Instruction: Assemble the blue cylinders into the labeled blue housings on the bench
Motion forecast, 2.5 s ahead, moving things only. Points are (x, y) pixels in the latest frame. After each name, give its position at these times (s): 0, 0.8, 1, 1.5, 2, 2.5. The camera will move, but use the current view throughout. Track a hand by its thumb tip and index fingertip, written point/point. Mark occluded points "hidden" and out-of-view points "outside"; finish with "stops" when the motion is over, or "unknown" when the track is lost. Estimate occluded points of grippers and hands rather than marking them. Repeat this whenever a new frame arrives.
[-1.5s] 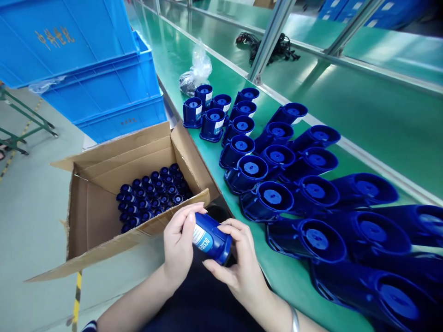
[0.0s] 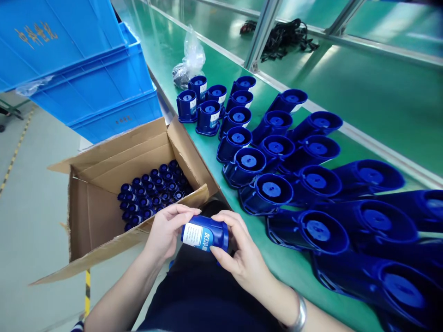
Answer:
blue labeled housing: (206, 235) (207, 234) (207, 238) (211, 242) stops
left hand: (195, 212)/(197, 212) (219, 249)/(207, 222) (219, 240)/(207, 224) (202, 222)/(208, 222) (201, 225)/(207, 222) (197, 225)/(206, 224)
right hand: (212, 245)/(214, 221) (228, 232)/(215, 208) (222, 247)/(214, 212) (222, 226)/(209, 211) (222, 221)/(209, 212) (221, 216)/(208, 217)

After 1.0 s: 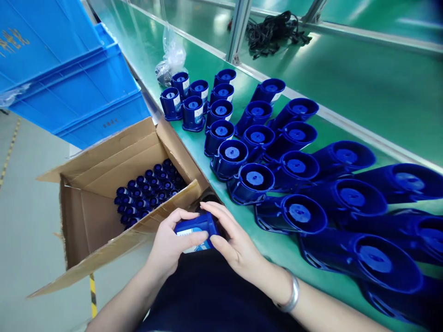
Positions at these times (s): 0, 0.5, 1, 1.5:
left hand: (207, 234)/(197, 220) (191, 218)/(199, 217) (191, 221)/(199, 218) (188, 222)/(198, 220)
right hand: (210, 239)/(201, 207) (209, 219)/(199, 206) (210, 215)/(199, 208) (209, 210)/(199, 212)

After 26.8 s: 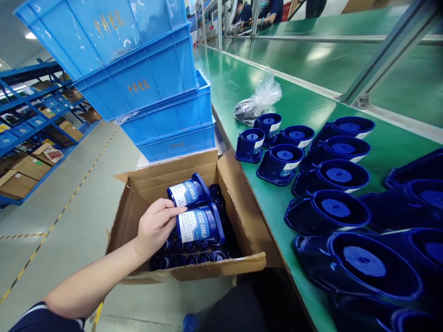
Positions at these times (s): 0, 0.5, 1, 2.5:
blue labeled housing: (199, 225) (202, 227) (233, 292) outside
blue labeled housing: (188, 193) (190, 194) (209, 231) (229, 288)
left hand: (174, 212)/(187, 211) (178, 218)/(193, 213) (195, 265)/(217, 267) (225, 331)/outside

